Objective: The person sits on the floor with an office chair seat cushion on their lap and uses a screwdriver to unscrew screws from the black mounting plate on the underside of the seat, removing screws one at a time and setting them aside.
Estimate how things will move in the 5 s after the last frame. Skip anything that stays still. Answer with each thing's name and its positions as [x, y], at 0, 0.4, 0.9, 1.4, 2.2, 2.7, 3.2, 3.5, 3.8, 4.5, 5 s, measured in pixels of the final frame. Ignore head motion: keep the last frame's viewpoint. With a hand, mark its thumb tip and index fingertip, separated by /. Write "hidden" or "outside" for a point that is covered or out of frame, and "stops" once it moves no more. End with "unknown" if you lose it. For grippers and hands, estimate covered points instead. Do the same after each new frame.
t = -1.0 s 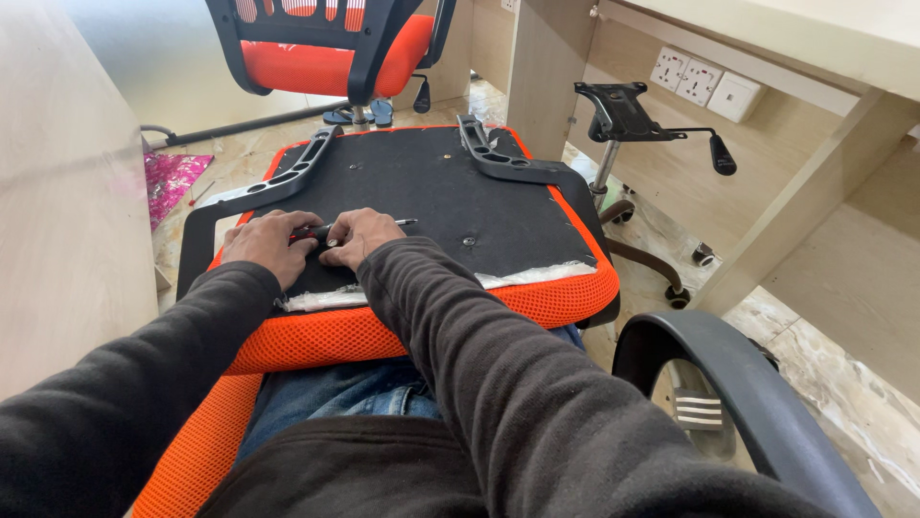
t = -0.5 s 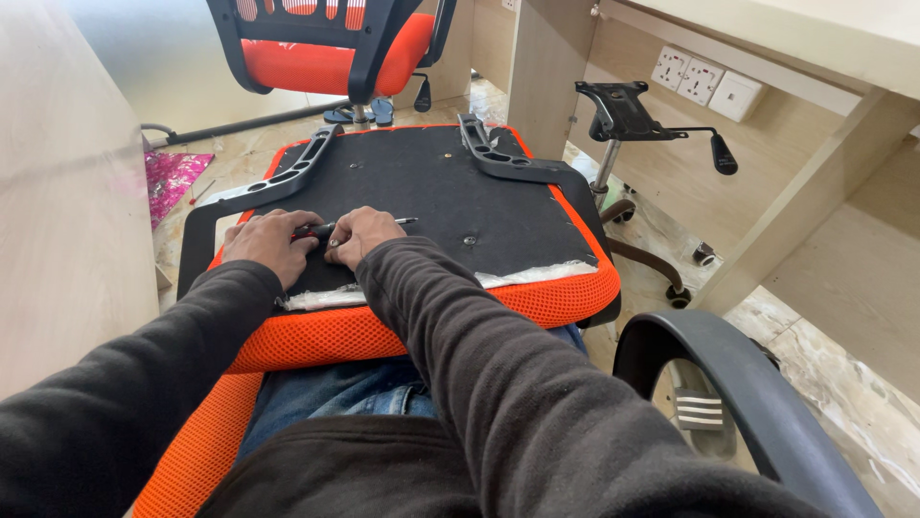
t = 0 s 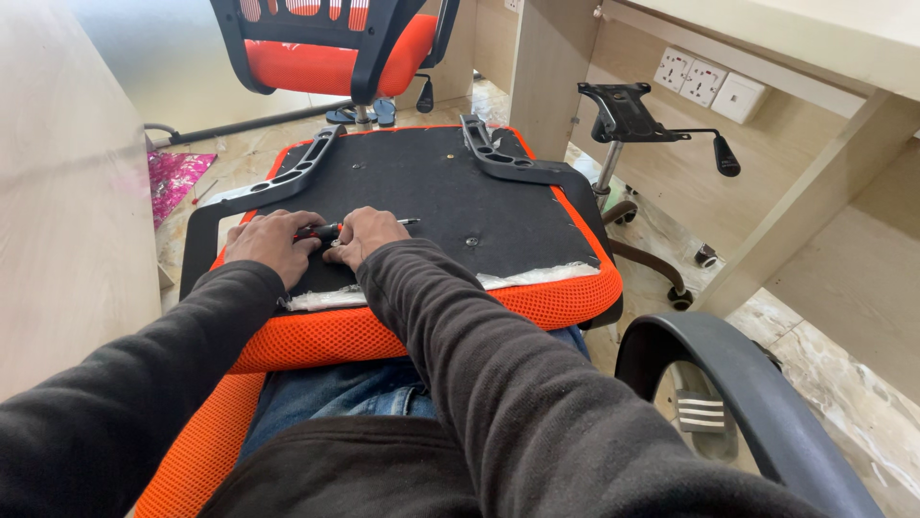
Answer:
right hand: [326, 259]/[342, 249] [326, 257]/[338, 247] [325, 252]/[334, 244] [355, 242]/[360, 236] [372, 219]/[371, 217] [322, 255]/[338, 247] [321, 252]/[327, 241] [325, 253]/[330, 245] stops

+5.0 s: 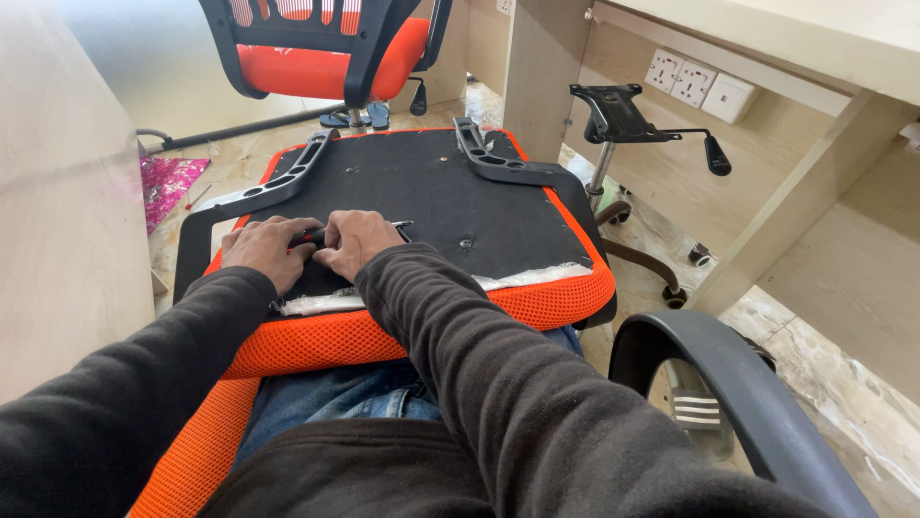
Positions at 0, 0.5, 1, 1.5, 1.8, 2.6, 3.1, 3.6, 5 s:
red and black screwdriver: [339, 232] [340, 232] [355, 223] [400, 175] [400, 158] [329, 155] [306, 159] [302, 164] [310, 163]
left hand: [311, 248]/[315, 226] [314, 249]/[319, 227] [310, 222]/[324, 210] [390, 265]/[402, 241] [371, 256]/[381, 244] [288, 221]/[308, 227] [321, 238]/[325, 229] [332, 240]/[335, 234] [333, 244]/[333, 233]
right hand: [322, 257]/[331, 245] [356, 231]/[365, 223] [378, 226]/[378, 224] [415, 203]/[405, 208] [396, 190]/[388, 194] [332, 207]/[320, 199] [314, 211]/[315, 205] [313, 204]/[311, 200] [310, 203]/[309, 199]

